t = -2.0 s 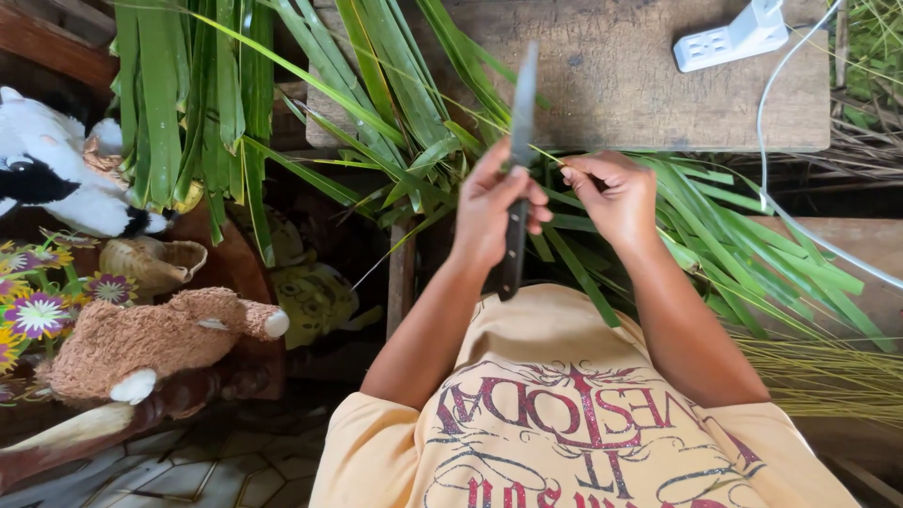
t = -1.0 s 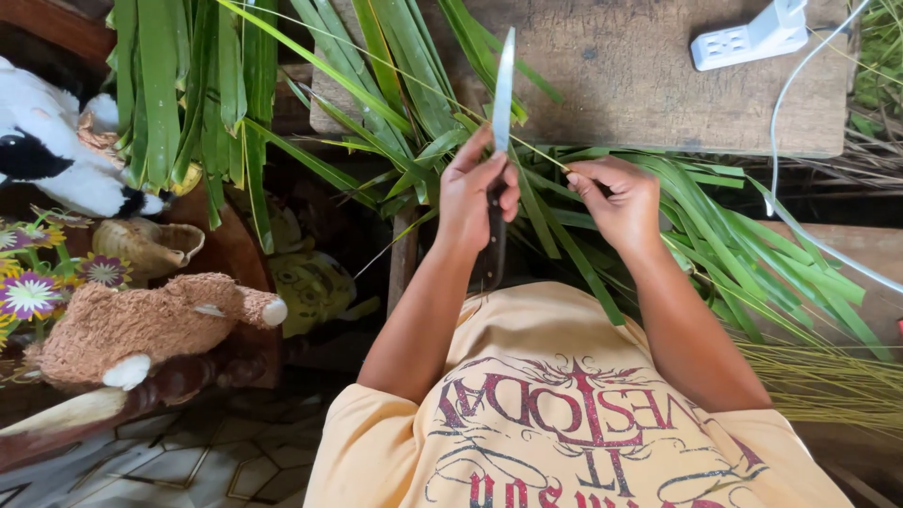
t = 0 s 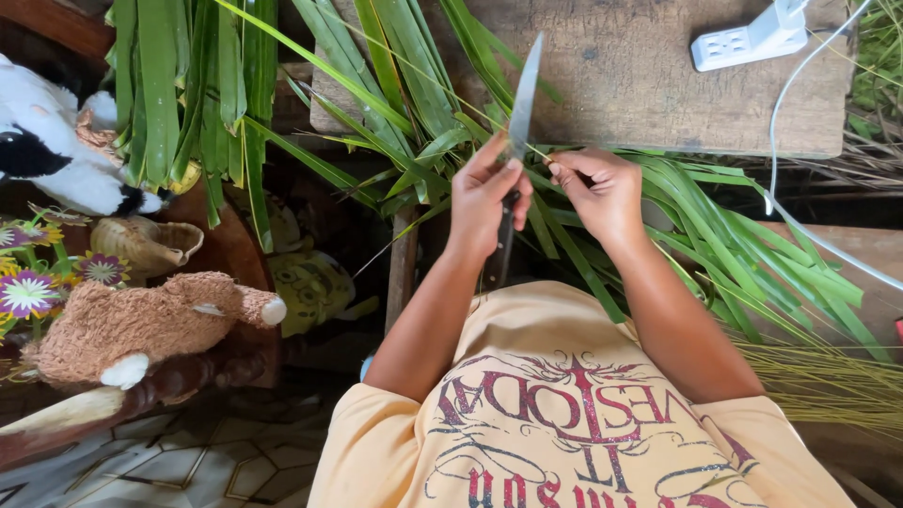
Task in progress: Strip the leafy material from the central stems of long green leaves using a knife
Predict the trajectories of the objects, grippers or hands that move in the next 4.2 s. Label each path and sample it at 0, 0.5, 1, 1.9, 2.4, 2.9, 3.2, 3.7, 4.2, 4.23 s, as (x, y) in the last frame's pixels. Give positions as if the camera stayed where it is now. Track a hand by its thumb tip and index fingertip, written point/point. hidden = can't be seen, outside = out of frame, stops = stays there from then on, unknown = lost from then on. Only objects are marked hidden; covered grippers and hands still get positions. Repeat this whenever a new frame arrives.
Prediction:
black-handled knife: (515, 158) (491, 147) (505, 156) (528, 171) (496, 156) (480, 149) (477, 149) (510, 164) (490, 154) (486, 153)
left hand: (517, 166)/(509, 127) (495, 151)/(481, 114) (505, 158)/(492, 118) (532, 176)/(517, 130) (503, 162)/(490, 121) (482, 155)/(466, 115) (481, 153)/(461, 114) (513, 171)/(497, 126) (494, 160)/(480, 121) (492, 159)/(478, 119)

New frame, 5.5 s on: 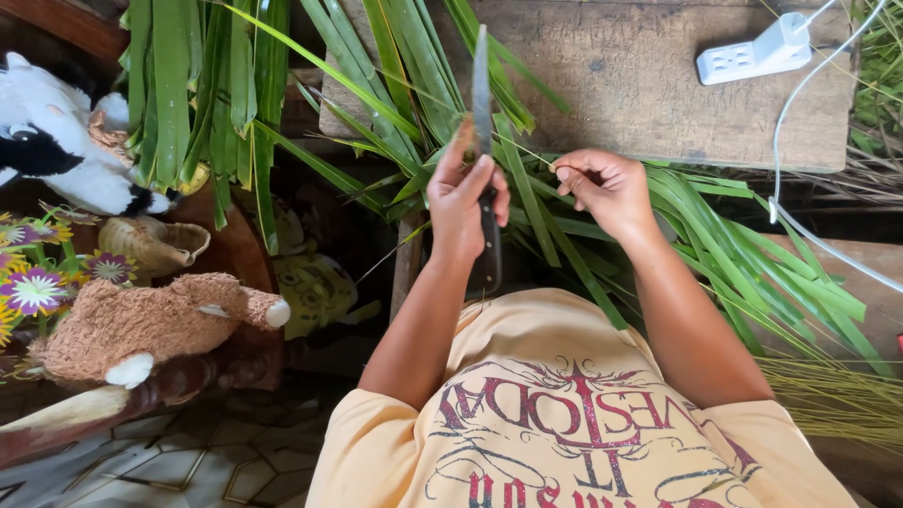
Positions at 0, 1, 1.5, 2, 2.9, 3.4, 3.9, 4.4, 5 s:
black-handled knife: (484, 158) (518, 173) (459, 153) (467, 153) (522, 172) (459, 148) (486, 159) (516, 168) (516, 171)
thin leaf midrib: (552, 165) (542, 163) (562, 170) (549, 165) (554, 160) (573, 161) (572, 172) (566, 170) (565, 169)
left hand: (489, 161)/(467, 118) (519, 180)/(504, 134) (462, 156)/(438, 114) (471, 158)/(446, 116) (526, 178)/(514, 131) (465, 154)/(436, 111) (496, 165)/(476, 121) (514, 175)/(504, 140) (521, 181)/(504, 135)
right hand: (560, 172)/(554, 166) (542, 170)/(541, 163) (569, 176)/(565, 172) (554, 171)/(551, 164) (562, 165)/(555, 160) (582, 167)/(577, 163) (581, 179)/(577, 172) (572, 177)/(568, 172) (567, 176)/(565, 167)

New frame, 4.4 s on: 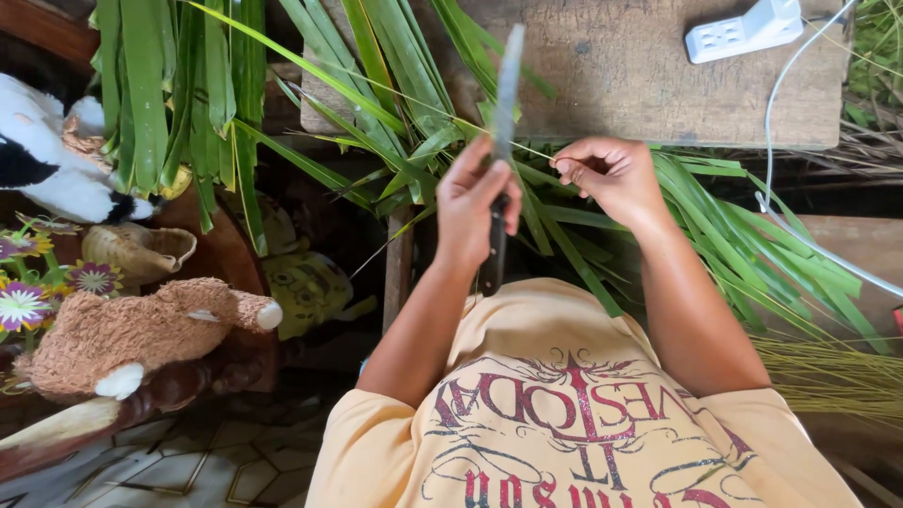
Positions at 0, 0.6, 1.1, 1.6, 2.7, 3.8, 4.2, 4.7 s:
black-handled knife: (501, 159) (501, 162) (501, 163) (520, 175) (504, 167) (549, 178) (539, 153) (542, 158)
thin leaf midrib: (553, 159) (552, 158) (550, 161) (554, 160) (554, 166) (682, 119) (680, 133) (672, 160)
left hand: (500, 166)/(488, 131) (507, 172)/(488, 126) (502, 170)/(482, 124) (522, 180)/(507, 136) (505, 173)/(487, 128) (547, 192)/(549, 145) (541, 163)/(538, 120) (541, 174)/(540, 128)
right hand: (560, 167)/(555, 161) (555, 165)/(553, 156) (554, 168)/(552, 159) (557, 163)/(555, 162) (557, 170)/(555, 167) (670, 119)/(668, 117) (665, 129)/(654, 129) (566, 141)/(559, 130)

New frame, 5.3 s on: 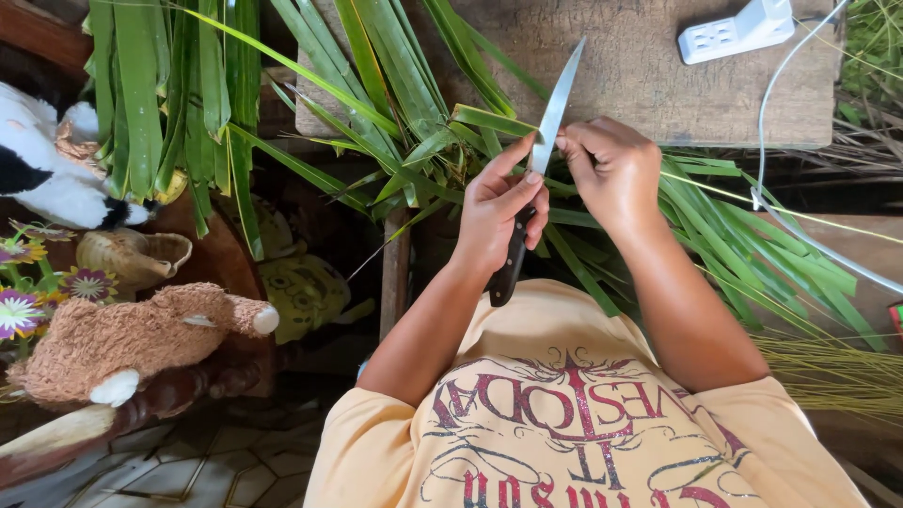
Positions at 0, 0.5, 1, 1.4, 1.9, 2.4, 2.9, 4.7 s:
black-handled knife: (536, 169) (481, 152) (517, 161) (511, 162) (511, 165) (497, 157) (476, 152) (645, 159)
thin leaf midrib: (660, 174) (672, 181) (676, 182) (666, 186) (672, 186) (676, 183) (704, 179) (862, 249)
left hand: (538, 177)/(534, 133) (480, 151)/(440, 116) (521, 172)/(483, 107) (511, 166)/(472, 108) (513, 168)/(472, 104) (501, 161)/(474, 109) (479, 158)/(453, 113) (683, 177)/(666, 172)
right hand: (562, 136)/(560, 144) (580, 142)/(572, 143) (578, 138)/(569, 139) (567, 148)/(557, 148) (573, 149)/(561, 149) (577, 150)/(563, 150) (605, 146)/(593, 148) outside

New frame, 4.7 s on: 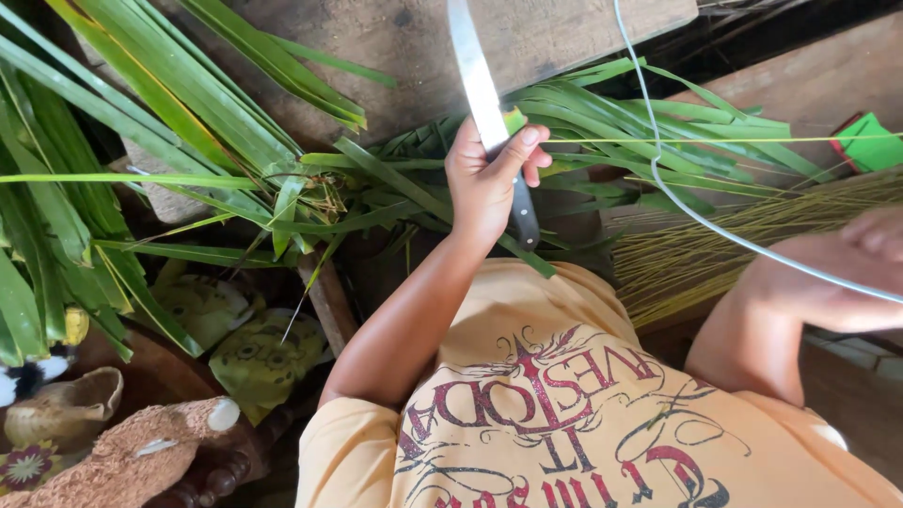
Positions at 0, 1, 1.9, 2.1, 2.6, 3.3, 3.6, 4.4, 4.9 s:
black-handled knife: (491, 127) (632, 139) (541, 186) (486, 215) (387, 236) (384, 216) (394, 206) (413, 195) (405, 209)
thin leaf midrib: (734, 140) (839, 146) hidden hidden hidden hidden hidden hidden hidden
long green palm leaf: (261, 45) (261, 45) (261, 45) (261, 45) (280, 59) (313, 52) (334, 74) (351, 83) (327, 97)
left hand: (534, 132)/(518, 131) (666, 156)/(661, 145) (572, 191)/(563, 182) (511, 210)/(501, 193) (399, 239)/(392, 229) (382, 216)/(388, 213) (388, 205)/(388, 182) (407, 204)/(387, 161) (399, 217)/(387, 174)
right hand: outside/(864, 262) (761, 152)/(716, 129) (625, 219)/(618, 190) (566, 209)/(553, 184) (327, 97)/(334, 90) (386, 105)/(392, 97) (431, 147)/(428, 151) (429, 171)/(421, 171) (417, 166)/(423, 187)

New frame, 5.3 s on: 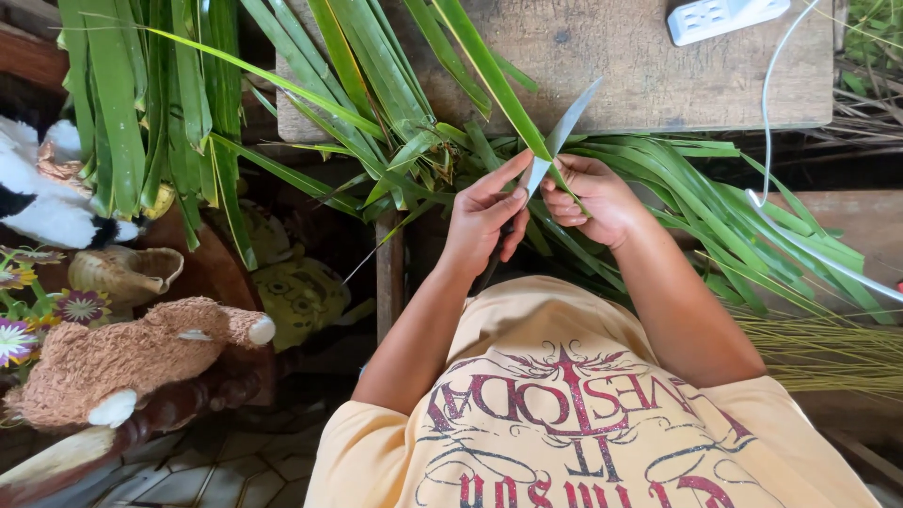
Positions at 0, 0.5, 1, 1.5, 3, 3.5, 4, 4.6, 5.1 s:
black-handled knife: (532, 183) (485, 155) (499, 159) (481, 153) (448, 154) (463, 156) (411, 153) (421, 152) (474, 156)
long green palm leaf: (490, 73) (453, 93) (439, 92) (405, 104) (393, 120) (401, 117) (398, 126) (403, 129) (450, 128)
left hand: (523, 195)/(528, 154) (481, 163)/(469, 127) (498, 176)/(484, 142) (483, 173)/(466, 140) (453, 163)/(436, 137) (464, 165)/(444, 138) (412, 153)/(392, 130) (419, 151)/(397, 123) (470, 163)/(448, 131)
right hand: (551, 161)/(546, 186) (541, 178)/(520, 183) (519, 169)/(517, 167) (529, 162)/(523, 162) (513, 156)/(510, 155) (481, 153)/(476, 152) (513, 159)/(509, 158) (501, 149)/(489, 152) (500, 149)/(487, 147)

